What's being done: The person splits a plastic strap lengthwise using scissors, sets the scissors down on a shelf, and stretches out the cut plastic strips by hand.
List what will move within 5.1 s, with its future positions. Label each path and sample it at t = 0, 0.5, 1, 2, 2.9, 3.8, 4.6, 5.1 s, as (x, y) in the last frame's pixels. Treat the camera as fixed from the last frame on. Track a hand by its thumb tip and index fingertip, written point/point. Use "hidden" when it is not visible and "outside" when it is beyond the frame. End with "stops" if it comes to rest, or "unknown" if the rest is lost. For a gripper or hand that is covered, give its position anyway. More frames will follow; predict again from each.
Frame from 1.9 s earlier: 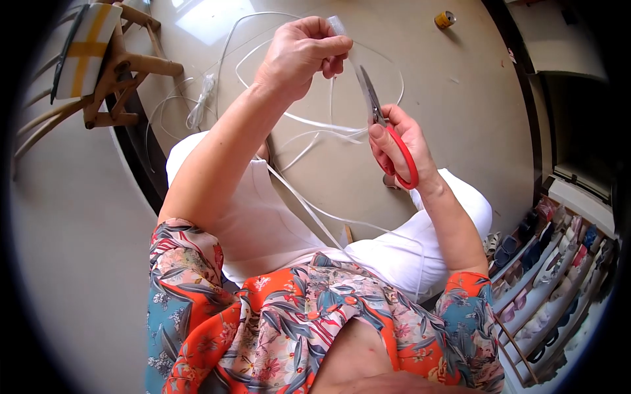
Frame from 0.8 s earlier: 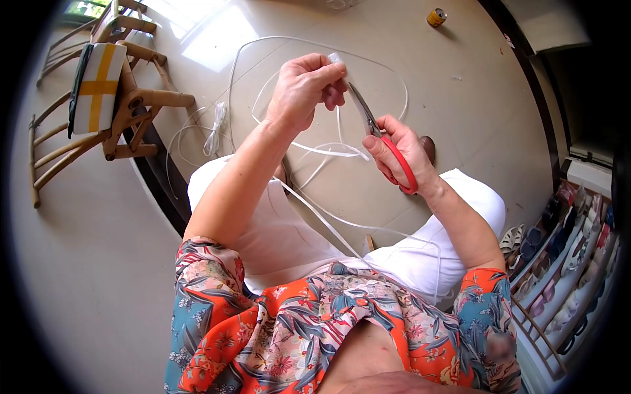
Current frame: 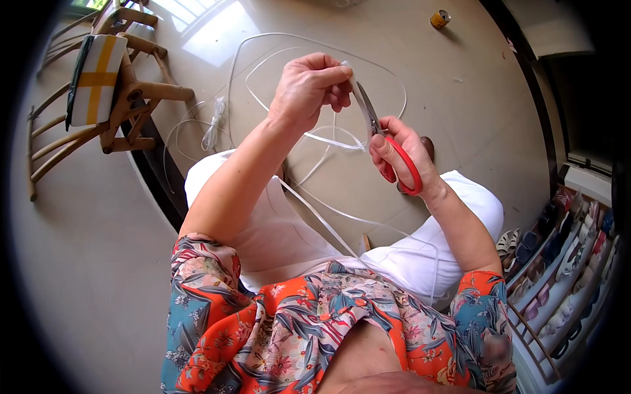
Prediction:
red-handled scissors: (383, 139) (385, 138) (384, 138) (389, 134) (396, 125) (420, 130) (576, 285) hidden
white plastic strap: (353, 85) (354, 82) (353, 80) (361, 88) (371, 91) (350, 86) hidden hidden
left hand: (348, 66)/(345, 75) (350, 65)/(348, 73) (346, 65)/(343, 73) (360, 80)/(352, 91) (368, 68)/(370, 78) (352, 52)/(361, 59) unknown
right hand: (373, 136)/(368, 133) (372, 137)/(371, 132) (372, 138)/(371, 134) (377, 132)/(375, 133) (388, 120)/(381, 126) (410, 126)/(421, 132) (586, 269)/(580, 274) unknown

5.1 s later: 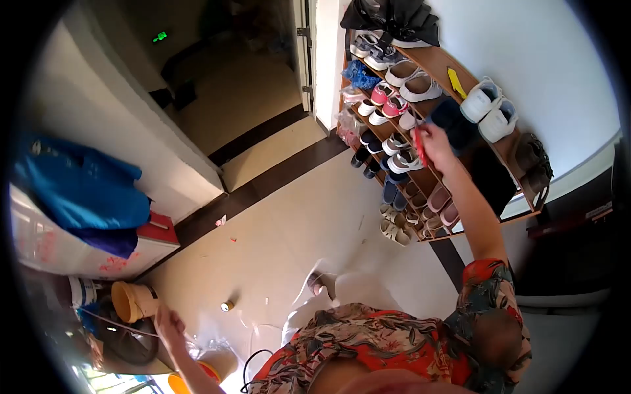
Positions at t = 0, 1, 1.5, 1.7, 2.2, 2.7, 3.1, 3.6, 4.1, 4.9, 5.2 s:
red-handled scissors: (419, 143) (329, 44) (332, 40) (340, 28) (368, 23) hidden hidden hidden hidden hidden (368, 22)
white plastic strap: (133, 329) (298, 61) (296, 54) (305, 42) (309, 44) (312, 46) (303, 50) (306, 51) (321, 50) (310, 47) (304, 46)
black folding umbrella: (392, 20) (392, 20) (394, 12) (400, 1) (395, 10) (393, 19) stops
yellow utility knife: (456, 83) (456, 83) (456, 83) (456, 83) (456, 83) (454, 79) (438, 47) (424, 43) (412, 37) (344, 27) (343, 26)
left hand: (162, 304)/(168, 310) (311, 44)/(315, 47) (314, 39)/(317, 42) (324, 26)/(325, 30) (361, 16)/(361, 21) (331, 26)/(335, 28) (321, 35)/(325, 38) (327, 38)/(330, 41) (348, 44)/(351, 48) (337, 41)/(340, 43) (330, 38)/(332, 42)
right hand: (414, 131)/(415, 131) (384, 31)/(391, 37) (398, 9)/(390, 13) outside/(397, 1) (379, 4)/(379, 14) (454, 83)/(464, 84) (440, 46)/(438, 50) (426, 41)/(424, 45) (411, 41)/(412, 37) (380, 34)/(378, 43) (379, 20)/(375, 26)

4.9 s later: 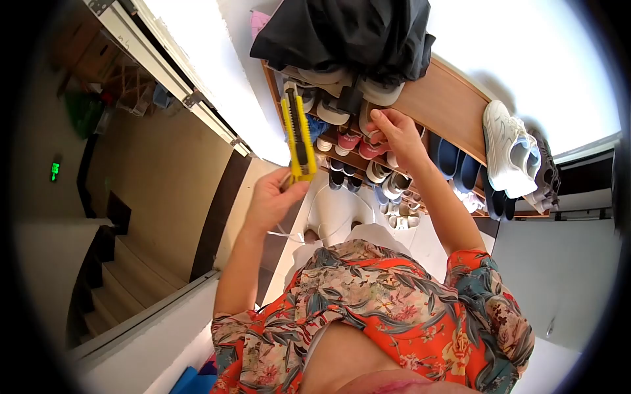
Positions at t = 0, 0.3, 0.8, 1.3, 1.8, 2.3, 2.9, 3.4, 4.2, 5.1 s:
white plastic strap: (281, 232) (261, 224) (268, 208) (274, 182) (297, 148) (235, 211) (211, 261) (242, 328) (256, 391) (274, 339)
black folding umbrella: (350, 37) (352, 27) (350, 7) outside (349, 5) (338, 32) (338, 32) (338, 32) hidden hidden
yellow utility knife: (299, 133) (291, 125) (316, 65) (328, 88) (322, 62) (287, 82) (287, 82) hidden hidden hidden
left hand: (312, 184)/(313, 176) (288, 172)/(290, 169) (308, 90)/(298, 102) (321, 108)/(320, 121) (318, 54)/(307, 70) (187, 151)/(205, 146) (226, 260)/(230, 248) (246, 318)/(251, 315) outside (347, 358)/(344, 357)
right hand: (369, 111)/(362, 121) (356, 78)/(349, 91) (383, 12)/(369, 26) outside (388, 17)/(383, 29) (239, 200)/(234, 188) (185, 257)/(192, 261) (191, 251)/(185, 244) (260, 350)/(265, 346) (138, 254)/(144, 246)

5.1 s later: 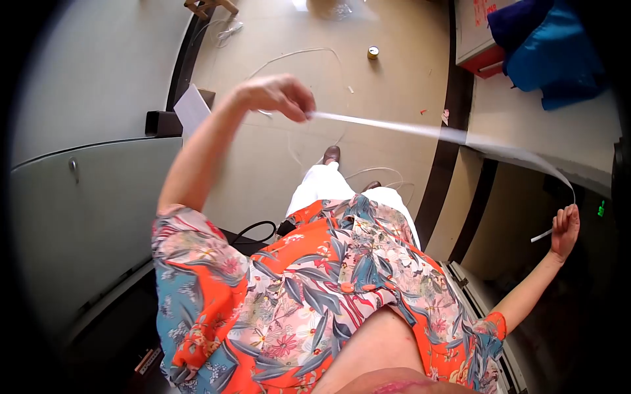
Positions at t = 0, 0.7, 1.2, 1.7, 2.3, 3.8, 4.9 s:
white plastic strap: (434, 131) (417, 62) (303, 117) (366, 94) (433, 76) (420, 87) (406, 97)
left hand: (301, 122)/(307, 119) (241, 88)/(243, 86) (259, 8)/(256, 6) unknown
right hand: (577, 211)/(570, 219) (595, 237)/(591, 237) (553, 186)/(554, 180) unknown

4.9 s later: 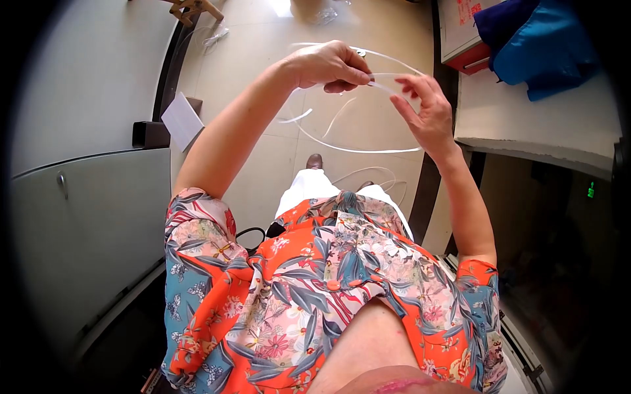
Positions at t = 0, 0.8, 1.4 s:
white plastic strap: (385, 84) (374, 87) (400, 112)
left hand: (371, 79)/(370, 84) (291, 74)/(295, 78) (385, 111)/(381, 109)
right hand: (392, 98)/(397, 82) (529, 137)/(523, 138) (410, 108)/(406, 111)

